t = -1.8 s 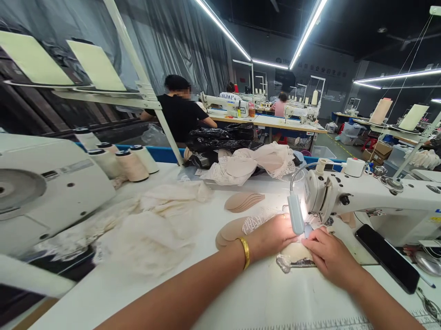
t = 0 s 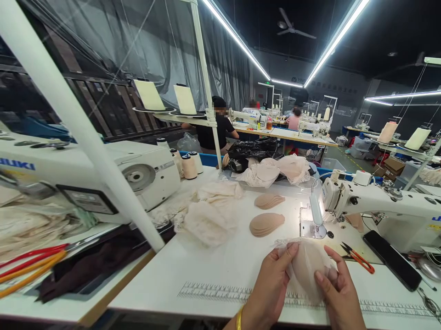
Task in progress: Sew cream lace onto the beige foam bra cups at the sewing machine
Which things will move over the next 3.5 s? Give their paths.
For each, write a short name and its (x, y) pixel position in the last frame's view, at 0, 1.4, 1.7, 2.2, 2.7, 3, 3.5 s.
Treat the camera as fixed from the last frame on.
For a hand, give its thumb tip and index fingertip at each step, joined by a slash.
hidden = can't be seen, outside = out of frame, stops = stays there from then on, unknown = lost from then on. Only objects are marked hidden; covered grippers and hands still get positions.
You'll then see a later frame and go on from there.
beige foam bra cup with cream lace: (307, 266) (319, 263) (319, 264) (317, 255) (316, 249) (316, 245) (316, 242)
left hand: (300, 244)/(303, 248) (296, 256)/(306, 262) (298, 255)/(306, 260) (302, 244)/(303, 249) (296, 245)/(310, 248) (299, 239)/(308, 243) (303, 236)/(305, 242)
right hand: (318, 270)/(325, 247) (329, 243)/(318, 245) (328, 243)/(317, 242) (330, 240)/(317, 242) (333, 244)/(322, 248) (335, 240)/(323, 238) (336, 233)/(327, 231)

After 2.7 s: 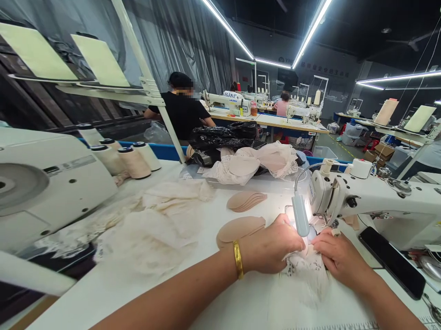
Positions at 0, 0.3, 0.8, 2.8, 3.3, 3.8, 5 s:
beige foam bra cup with cream lace: (306, 259) (305, 255) (305, 251) (309, 240) (309, 238) (308, 236) (290, 216)
left hand: (280, 258)/(298, 261) (284, 249)/(296, 253) (289, 245)/(292, 252) (282, 241)/(291, 246) stops
right hand: (326, 250)/(313, 256) (328, 245)/(314, 243) (329, 237)/(318, 236) (320, 243)/(312, 236) (324, 235)/(319, 233) (325, 237)/(320, 234) (317, 244)/(309, 246)

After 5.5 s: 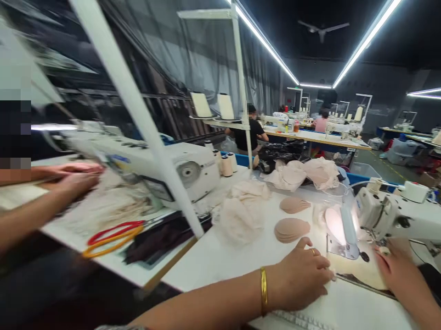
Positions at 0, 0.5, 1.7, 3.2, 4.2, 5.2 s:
beige foam bra cup with cream lace: hidden hidden (308, 282) outside (318, 253) (322, 255)
left hand: (322, 289)/(320, 279) (254, 277)/(259, 284) (309, 245)/(299, 246) outside/(367, 318) (326, 272)/(325, 256) (333, 268)/(331, 271)

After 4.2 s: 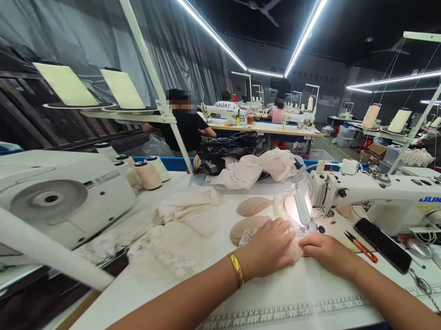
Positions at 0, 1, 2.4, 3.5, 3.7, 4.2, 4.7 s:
beige foam bra cup with cream lace: (283, 246) (286, 246) (298, 238) (296, 264) (300, 276) stops
left hand: (292, 260)/(289, 246) (298, 254)/(296, 257) (304, 233)/(298, 240) (284, 262)/(292, 257) (289, 258)/(293, 246) (294, 258)/(300, 251) (296, 255)/(300, 249)
right hand: (308, 248)/(299, 255) (319, 252)/(307, 259) (316, 237)/(306, 236) (311, 272)/(313, 249) (316, 279)/(321, 247) (314, 273)/(321, 243) (315, 271)/(321, 244)

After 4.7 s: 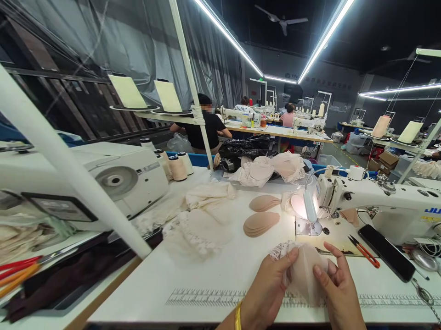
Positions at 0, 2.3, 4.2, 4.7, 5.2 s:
beige foam bra cup with cream lace: (306, 270) (317, 257) (315, 231) (311, 234) (312, 238)
right hand: (317, 265)/(324, 243) (323, 237)/(310, 234) (330, 232)/(321, 230) (321, 249)/(310, 237) (328, 239)/(314, 238)

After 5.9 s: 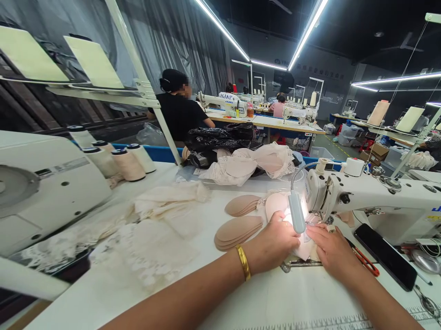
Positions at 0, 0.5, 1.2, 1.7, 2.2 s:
beige foam bra cup with cream lace: (305, 243) (307, 242) (304, 240) (304, 238) (294, 224)
left hand: (284, 243)/(285, 252) (285, 243)/(287, 251) (284, 247)/(288, 253) (286, 251)/(288, 259) (280, 219)/(285, 225)
right hand: (323, 245)/(306, 234) (325, 234)/(315, 229) (322, 245)/(312, 249) (320, 249)/(307, 251) (317, 244)/(306, 241)

